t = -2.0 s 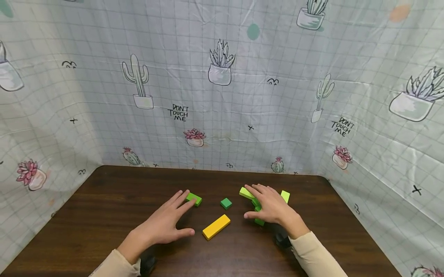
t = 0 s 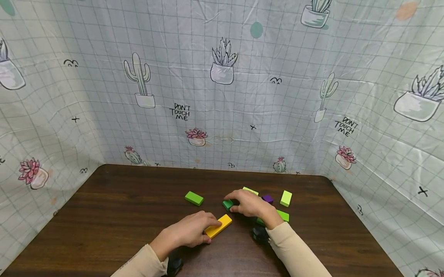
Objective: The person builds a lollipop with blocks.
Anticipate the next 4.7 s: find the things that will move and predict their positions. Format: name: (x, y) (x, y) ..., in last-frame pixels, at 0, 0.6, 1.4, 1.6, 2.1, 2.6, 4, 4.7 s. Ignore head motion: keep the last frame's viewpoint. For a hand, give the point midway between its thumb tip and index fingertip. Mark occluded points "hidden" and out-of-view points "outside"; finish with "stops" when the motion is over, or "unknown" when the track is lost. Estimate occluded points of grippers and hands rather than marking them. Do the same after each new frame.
long yellow block: (219, 226) (219, 233) (221, 240) (221, 240) (223, 239) (223, 240) (224, 243) (224, 243)
small dark green cube: (228, 205) (229, 208) (226, 216) (224, 216) (223, 218) stops
left hand: (219, 231) (220, 239) (224, 243) (225, 244) (227, 242) (227, 243) (227, 246) (227, 247)
right hand: (228, 203) (229, 206) (225, 212) (224, 214) (224, 215) (223, 216) (226, 215) (245, 195)

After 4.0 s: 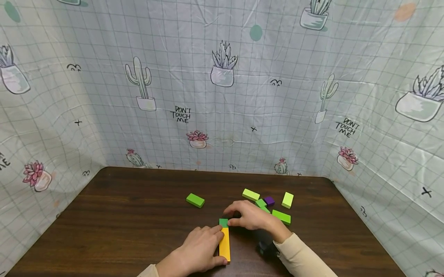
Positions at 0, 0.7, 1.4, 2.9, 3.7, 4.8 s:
pale lime rectangular block: (251, 195) (251, 195) (251, 195) (241, 202) (231, 206) (222, 215)
right hand: (227, 217) (246, 197) (249, 195) (243, 201) (235, 204) (224, 212)

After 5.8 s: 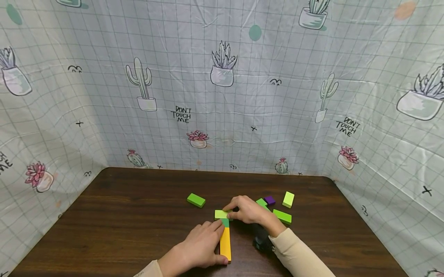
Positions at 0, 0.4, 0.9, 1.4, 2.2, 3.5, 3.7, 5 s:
small bright green cube: (264, 221) (264, 221) (264, 221) (264, 221) (264, 221) (260, 221) (258, 221) (242, 211)
right hand: (226, 212) (226, 212) (226, 214) (231, 209) (258, 214) (259, 220) (257, 220) (242, 209)

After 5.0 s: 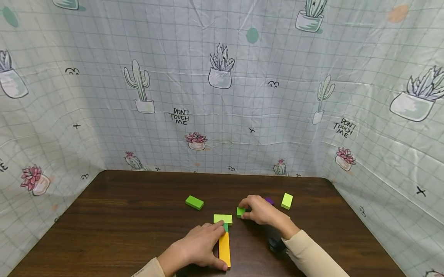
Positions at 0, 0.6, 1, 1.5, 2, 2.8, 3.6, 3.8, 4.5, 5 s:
small bright green cube: (241, 212) (224, 207) (219, 209) stops
right hand: (241, 211) (225, 205) (219, 206) (219, 208) (219, 207) (243, 198) (258, 210) (259, 211) (261, 213) (256, 214)

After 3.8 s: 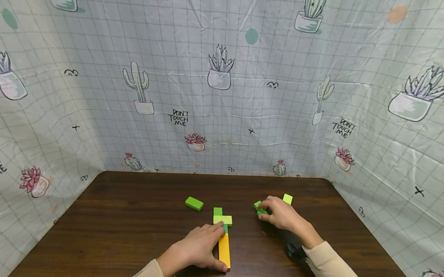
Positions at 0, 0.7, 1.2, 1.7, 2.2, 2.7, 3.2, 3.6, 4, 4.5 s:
small bright green cube: (262, 213) (262, 215) (257, 216) (247, 215) (237, 211) (228, 211) stops
right hand: (259, 212) (260, 214) (256, 215) (247, 214) (238, 210) (230, 209) (228, 209) (228, 209) (228, 209) (235, 207)

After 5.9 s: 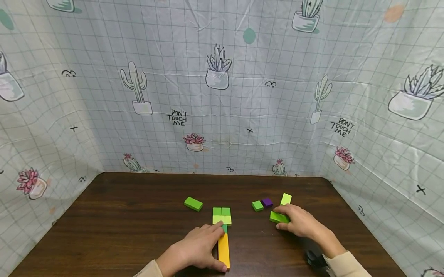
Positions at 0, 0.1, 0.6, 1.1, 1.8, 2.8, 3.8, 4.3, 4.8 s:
bright green rectangular block: (280, 219) (280, 218) (278, 221) (276, 224) (270, 224) (260, 221) (236, 212) stops
right hand: (275, 217) (275, 218) (275, 222) (272, 223) (268, 224) (258, 221) (237, 211) (235, 209) (235, 209)

